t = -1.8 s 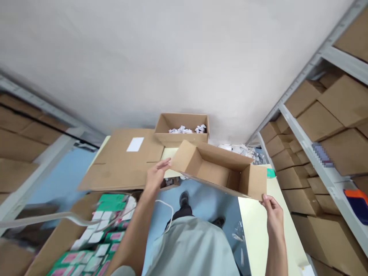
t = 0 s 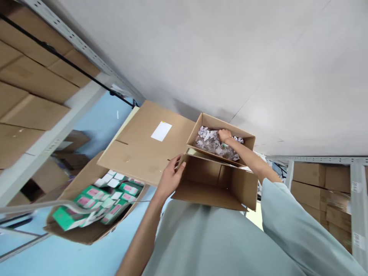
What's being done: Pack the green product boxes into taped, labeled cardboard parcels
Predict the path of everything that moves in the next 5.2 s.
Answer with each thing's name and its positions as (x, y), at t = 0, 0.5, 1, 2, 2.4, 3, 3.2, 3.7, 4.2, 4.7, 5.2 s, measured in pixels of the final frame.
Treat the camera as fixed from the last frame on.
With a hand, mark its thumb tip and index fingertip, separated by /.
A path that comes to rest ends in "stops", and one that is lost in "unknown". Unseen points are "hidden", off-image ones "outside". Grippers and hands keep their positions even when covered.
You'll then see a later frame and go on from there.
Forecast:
open cardboard shipping box: (214, 182) (210, 175) (208, 176) (214, 180) (213, 174) (216, 180) (216, 184) (217, 182) (214, 176) (211, 176) (212, 207)
crumpled paper ball: hidden (236, 154) (225, 176) (225, 176) (225, 176) (225, 176) (225, 176) (225, 176) (225, 176) (225, 177) (227, 209)
crumpled paper ball: hidden hidden hidden (230, 141) (229, 176) (211, 172) (211, 172) (211, 172) (211, 172) (213, 175) (216, 202)
crumpled paper ball: hidden hidden hidden hidden hidden hidden hidden (207, 131) (264, 199) (188, 182) (189, 210)
left hand: (184, 162)/(183, 155) (185, 157)/(186, 153) (185, 158)/(185, 151) (177, 169)/(178, 162) (179, 169)/(180, 162) (177, 168)/(178, 161) (176, 169)/(176, 162) (176, 169)/(176, 162) (179, 168)/(180, 161) (180, 172)/(180, 166) (184, 202)/(188, 189)
right hand: (216, 137)/(217, 136) (249, 172)/(242, 163) (239, 166)/(234, 165) (227, 142)/(230, 141) (232, 182)/(235, 183) (213, 146)/(215, 144) (204, 137)/(207, 130) (207, 137)/(206, 125) (259, 198)/(295, 183) (249, 202)/(260, 197) (246, 272)/outside

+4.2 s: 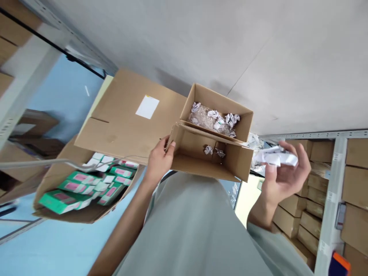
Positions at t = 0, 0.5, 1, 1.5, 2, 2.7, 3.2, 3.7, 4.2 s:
open cardboard shipping box: (210, 153) (208, 154) (210, 185) (238, 239) (266, 256) (276, 248) (274, 243) stops
green product box: (260, 186) (260, 186) (260, 186) (260, 186) (260, 186) (260, 186) (260, 186) (272, 191) (301, 235)
crumpled paper ball: (220, 153) (221, 155) (224, 182) (228, 233) (245, 248) (253, 241) stops
crumpled paper ball: (208, 150) (208, 153) (213, 176) (228, 223) (249, 238) (256, 228) (254, 225) stops
crumpled paper ball: (275, 158) (185, 153) (190, 174) (224, 212) (256, 232) (264, 219) (263, 218) (261, 217) (260, 216)
left hand: (173, 143)/(173, 137) (175, 148)/(174, 143) (183, 175)/(186, 164) (240, 220)/(240, 208) (277, 239)/(274, 228) (292, 226)/(285, 212) (276, 200)/(275, 185) (285, 202)/(277, 195) (323, 261)/(315, 241)
right hand: (264, 161)/(305, 142) (246, 172)/(256, 168) (244, 227)/(241, 240) outside outside outside outside outside outside

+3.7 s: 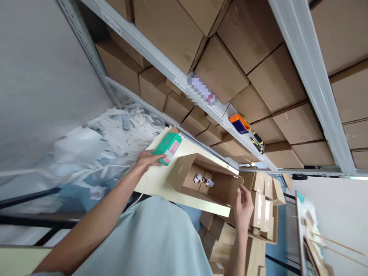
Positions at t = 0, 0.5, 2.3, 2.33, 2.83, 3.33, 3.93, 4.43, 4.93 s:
open cardboard shipping box: (206, 182) (206, 182) (206, 182) (206, 182) (206, 182) (206, 182) (209, 178) (121, 243) hidden
green product box: (167, 147) (199, 164) (206, 177) (205, 177) (208, 182) (230, 186) (216, 184) (101, 270) hidden
crumpled paper ball: (209, 183) (209, 183) (209, 183) (209, 183) (209, 183) (209, 183) (209, 188) (165, 209) outside
crumpled paper ball: (183, 181) (182, 181) (182, 181) (182, 181) (182, 181) (187, 182) (192, 184) outside hidden
left hand: (170, 149)/(163, 152) (196, 187)/(194, 162) unknown
right hand: (240, 189)/(240, 186) (257, 172)/(254, 160) (211, 177)/(212, 178) (210, 177)/(212, 178) unknown

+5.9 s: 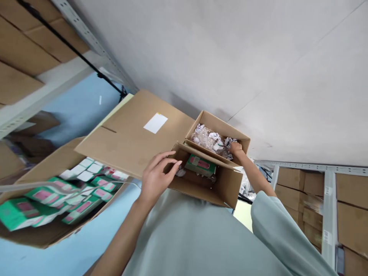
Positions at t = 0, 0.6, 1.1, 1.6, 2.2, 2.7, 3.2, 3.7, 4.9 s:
open cardboard shipping box: (206, 176) (206, 176) (205, 177) (204, 176) (204, 176) (205, 177) (201, 181) (197, 185) outside
green product box: (201, 166) (201, 166) (201, 166) (201, 166) (201, 166) (201, 166) (201, 166) (199, 169) outside
crumpled paper ball: (181, 172) (181, 172) (181, 172) (181, 172) (181, 172) (180, 173) (179, 175) (178, 176) (252, 274)
crumpled paper ball: (232, 143) (244, 142) (212, 172) (211, 169) (211, 169) (211, 169) (211, 169) (211, 173) outside
crumpled paper ball: hidden hidden hidden hidden (219, 141) (238, 150) (187, 165) (189, 169) outside
left hand: (177, 161)/(177, 164) (177, 163)/(176, 165) (175, 166)/(178, 165) (173, 167)/(177, 166) (171, 164)/(176, 164) (174, 163)/(178, 163) (173, 166)/(177, 166) (168, 174)/(172, 167) outside
right hand: (229, 149)/(230, 146) (238, 153)/(239, 152) (211, 188)/(211, 187) (230, 152)/(229, 152) (211, 145)/(213, 140) (236, 161)/(238, 152) (226, 188)/(231, 181) (229, 209)/(223, 218) outside

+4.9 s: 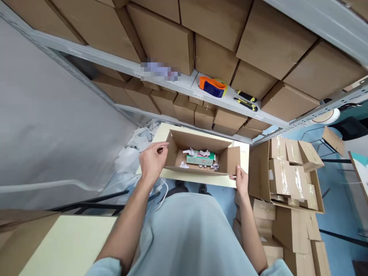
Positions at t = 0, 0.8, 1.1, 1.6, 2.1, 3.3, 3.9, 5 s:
open cardboard shipping box: (201, 154) (203, 154) (205, 153) (205, 148) (190, 135) stops
green product box: (201, 158) (207, 153) stops
left hand: (165, 147)/(169, 145) (142, 115)/(144, 120) (160, 119)/(164, 124) (180, 129)/(183, 131) (186, 134)/(191, 138) (183, 140)/(186, 147) (188, 134)/(194, 143) (190, 136)/(195, 145)
right hand: (238, 165)/(235, 174) (233, 161)/(235, 172) (233, 159)/(235, 170) (235, 158)/(236, 169) (198, 141)/(194, 135) (192, 157)/(188, 152) (194, 157)/(192, 150) (197, 156)/(195, 147)

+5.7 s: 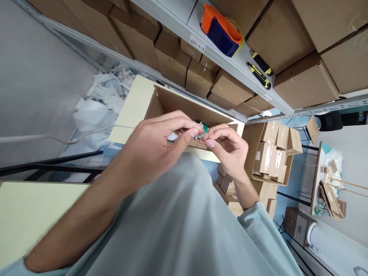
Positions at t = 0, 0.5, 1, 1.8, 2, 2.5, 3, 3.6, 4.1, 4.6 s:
left hand: (198, 128)/(200, 137) (198, 128)/(201, 137) (200, 127)/(202, 136) (192, 130)/(198, 136) (193, 129)/(198, 134) (196, 130)/(199, 136) (199, 132)/(200, 136) (199, 130)/(200, 138) (202, 133)/(203, 139) (206, 150)/(210, 147)
right hand: (195, 145)/(196, 142) (200, 141)/(198, 127) (201, 140)/(197, 132) (210, 132)/(207, 133) (206, 131)/(207, 138) (207, 138)/(204, 139) (207, 139)/(204, 140) (204, 143)/(206, 145) (199, 141)/(203, 136) (202, 147)/(210, 146)

